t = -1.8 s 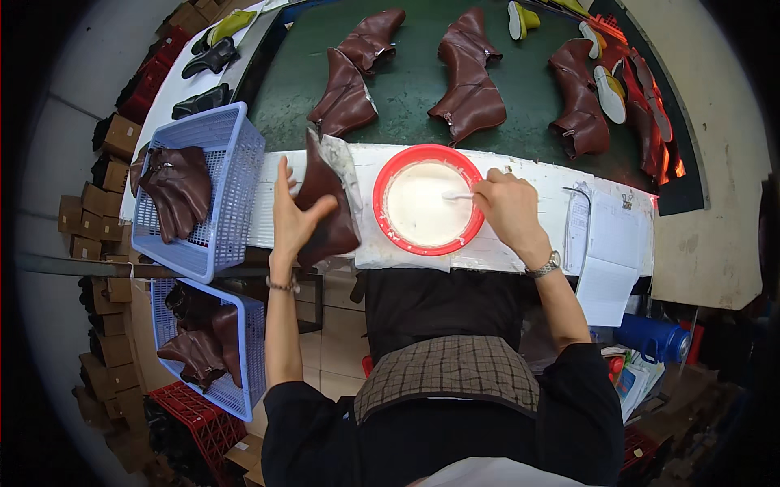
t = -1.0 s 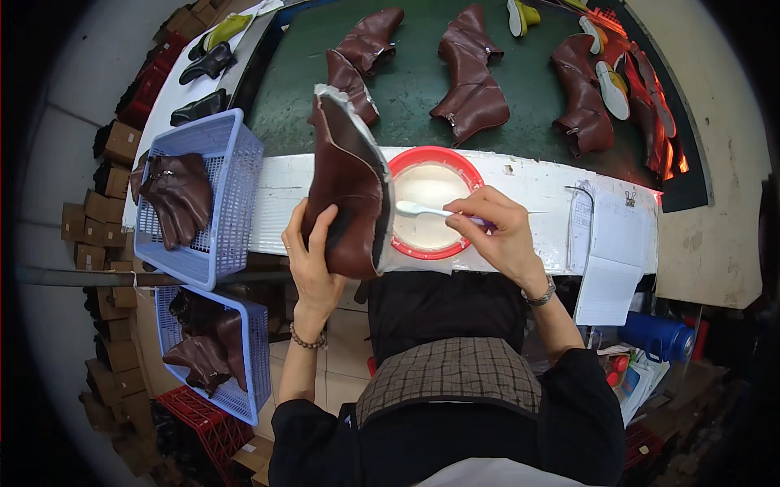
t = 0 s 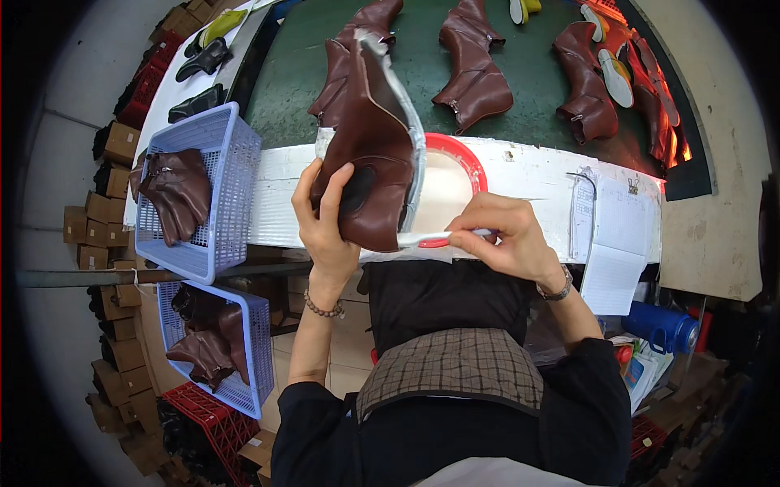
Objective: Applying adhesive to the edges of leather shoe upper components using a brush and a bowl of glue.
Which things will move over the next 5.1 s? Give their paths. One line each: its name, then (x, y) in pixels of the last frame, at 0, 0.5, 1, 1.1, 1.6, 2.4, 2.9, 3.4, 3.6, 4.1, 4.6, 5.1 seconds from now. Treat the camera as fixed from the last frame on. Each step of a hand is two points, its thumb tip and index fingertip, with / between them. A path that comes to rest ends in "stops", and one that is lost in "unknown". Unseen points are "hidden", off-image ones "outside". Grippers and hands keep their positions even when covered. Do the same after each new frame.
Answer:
white and purple toothbrush: (441, 236) (466, 168) (457, 189) (443, 185) (425, 188) (417, 185) (505, 134) (497, 147) (505, 144) (517, 142) (517, 140) (500, 143)
brown leather boot upper: (372, 152) (336, 225) (344, 238) (362, 248) (393, 257) (424, 262) (304, 129) (293, 50) (302, 40) (321, 31) stops
brown leather boot upper: (234, 335) (234, 335) (234, 335) (234, 335) (234, 335) (234, 335) (234, 335) (234, 335) (234, 335) (234, 335) (244, 312) (177, 336)
left hand: (356, 201)/(347, 167) (295, 277)/(307, 236) (289, 282)/(301, 243) (299, 281)/(315, 235) (312, 276)/(339, 238) (358, 294)/(389, 266) (299, 192)/(311, 174) (322, 60)/(314, 62) (313, 58)/(297, 62) (151, 179)/(148, 163) (263, 321)/(222, 317) (184, 327)/(170, 327)
right hand: (457, 238)/(457, 228) (477, 175)/(479, 165) (471, 192)/(469, 179) (460, 186)/(458, 173) (444, 185)/(440, 167) (437, 185)/(433, 171) (507, 139)/(500, 138) (512, 160)/(508, 159) (511, 156)/(507, 153) (520, 152)/(516, 149) (515, 151)/(514, 144) (501, 156)/(502, 148)

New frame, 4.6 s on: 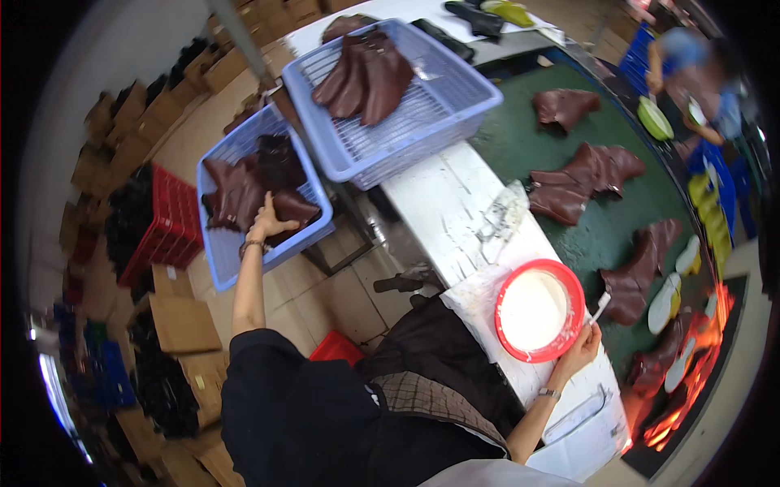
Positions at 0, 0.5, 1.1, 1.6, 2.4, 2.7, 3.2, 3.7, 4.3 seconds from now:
white and purple toothbrush: (594, 318) (586, 310) (565, 323) (563, 338) (554, 323) (564, 302) (558, 310) (560, 323) (577, 291)
brown leather boot upper: (291, 209) (285, 197) (475, 214) (453, 233) (476, 290) (479, 287) (474, 229) (468, 221) (500, 278)
left hand: (295, 230)/(267, 190) (269, 181)/(259, 168) (469, 228)/(480, 179) (467, 212)/(471, 197) (503, 269)/(512, 255) (504, 270)/(513, 256) (490, 218)/(488, 175) (418, 253)/(457, 206) (444, 318)/(479, 247)
right hand: (586, 324)/(588, 318) (578, 318)/(583, 314) (567, 331)/(571, 324) (565, 348)/(569, 343) (559, 331)/(568, 323) (565, 315)/(574, 307) (561, 320)/(566, 314) (562, 333)/(566, 331) (577, 305)/(586, 300)

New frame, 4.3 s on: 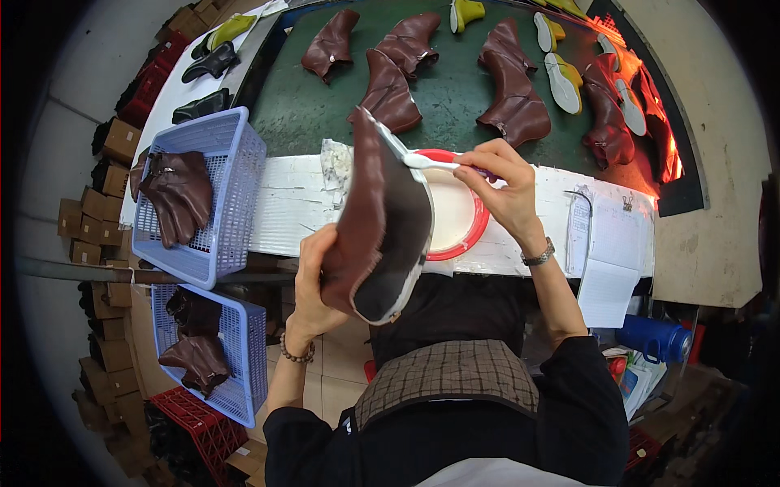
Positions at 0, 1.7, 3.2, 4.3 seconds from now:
white and purple toothbrush: (446, 166) (429, 183) (396, 188) (455, 202)
brown leather boot upper: (380, 222) (330, 242) (391, 270) (344, 256)
left hand: (373, 292)/(325, 226) (282, 313)/(307, 260) (330, 321)/(362, 263) (282, 311)/(293, 250)
right hand: (459, 175)/(462, 163) (454, 189)/(453, 173) (421, 185)/(414, 172) (461, 206)/(461, 194)

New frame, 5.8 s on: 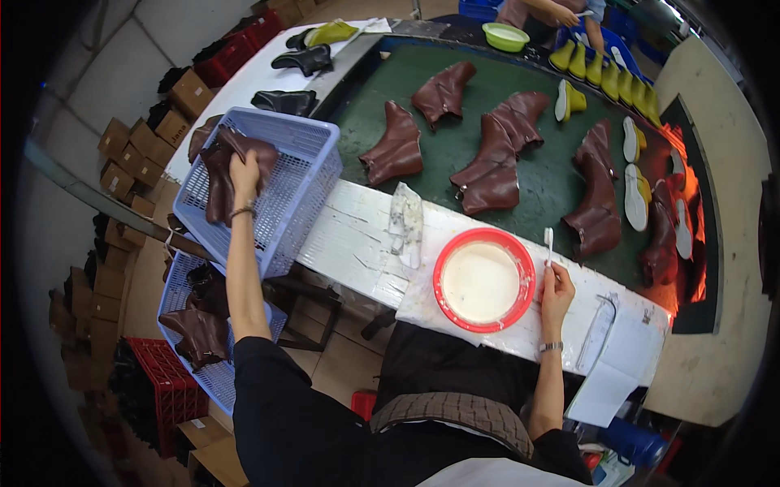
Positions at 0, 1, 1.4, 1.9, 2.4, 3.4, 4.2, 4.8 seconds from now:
white and purple toothbrush: (550, 257) (516, 295) (533, 290) (503, 281) (511, 280) (498, 288) (481, 319) (511, 272)
brown leather boot upper: (250, 162) (361, 241) (393, 276) (423, 313) (389, 254) (431, 263) (436, 225) (383, 295)
left hand: (245, 154)/(240, 158) (382, 225)/(338, 177) (397, 264)/(397, 224) (424, 298)/(428, 272) (395, 245)/(372, 202) (398, 324)/(409, 281) (410, 283)/(407, 244) (337, 342)/(357, 289)
right hand: (546, 267)/(544, 263) (523, 296)/(525, 291) (540, 298)/(542, 291) (513, 287)/(517, 276) (514, 287)/(517, 280) (507, 296)/(510, 286) (493, 325)/(497, 313) (520, 282)/(524, 272)

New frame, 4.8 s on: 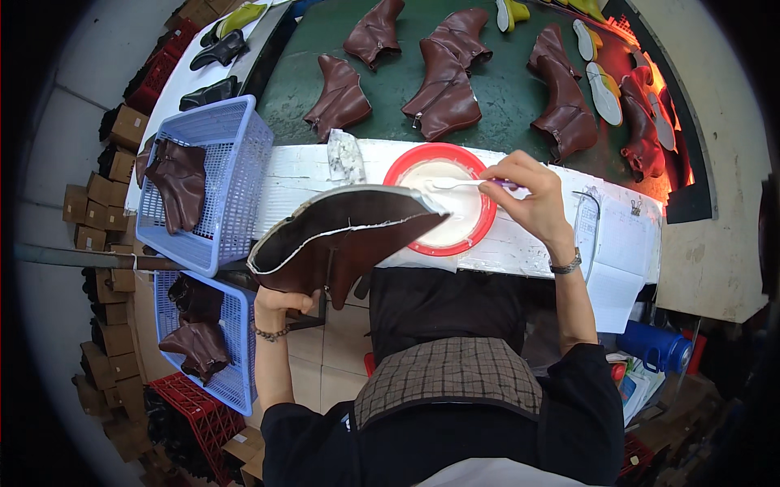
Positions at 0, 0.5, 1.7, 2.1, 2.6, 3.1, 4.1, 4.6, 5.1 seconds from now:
white and purple toothbrush: (470, 183) (461, 198) (526, 158) (524, 169) (528, 168) (534, 156) (493, 190) (501, 199) (463, 188)
brown leather boot upper: (338, 99) (338, 99) (338, 99) (338, 99) (351, 87) (371, 91) stops
brown leather boot upper: (341, 241) (353, 252) (309, 99) (292, 41) (308, 39) stops
brown leather boot upper: (195, 348) (195, 348) (195, 348) (195, 348) (195, 348) (195, 348) (314, 232) (333, 208) (384, 262)
left hand: (310, 304)/(315, 243) (306, 317)/(316, 240) (290, 142)/(307, 123) (298, 54)/(294, 55) (366, 104)/(334, 75) (246, 155)/(236, 137) (291, 253)/(282, 229) (332, 201)/(302, 168) (376, 257)/(382, 218)
right hand: (484, 191)/(485, 179) (473, 200)/(473, 187) (525, 161)/(520, 163) (522, 178)/(519, 179) (527, 178)/(525, 176) (533, 163)/(530, 162) (504, 192)/(504, 187) (514, 204)/(516, 196) (479, 192)/(478, 180)

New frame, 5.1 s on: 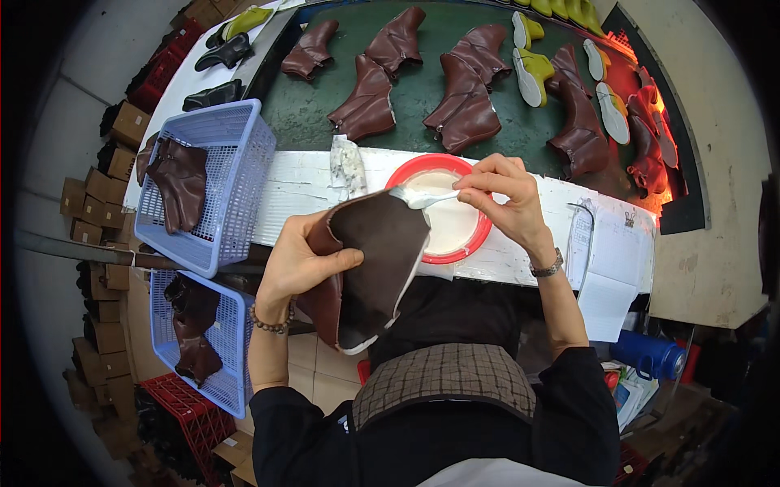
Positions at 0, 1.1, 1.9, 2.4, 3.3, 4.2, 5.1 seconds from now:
white and purple toothbrush: (446, 196) (484, 200) (458, 216) (432, 257) (462, 207) (425, 210) (512, 166)
brown leather boot upper: (369, 265) (320, 210) (366, 167) (336, 144) (323, 250) (401, 278) (305, 105)
left hand: (361, 260)/(368, 223) (322, 254)/(302, 204) (369, 245)/(324, 198) (357, 210)/(322, 206) (310, 300)/(307, 237) (344, 310)/(369, 261) (297, 134)/(287, 110)
right hand: (462, 200)/(460, 189) (493, 204)/(496, 199) (468, 219)/(469, 204) (450, 261)/(447, 247) (473, 213)/(471, 198) (446, 208)/(443, 192) (514, 172)/(507, 176)

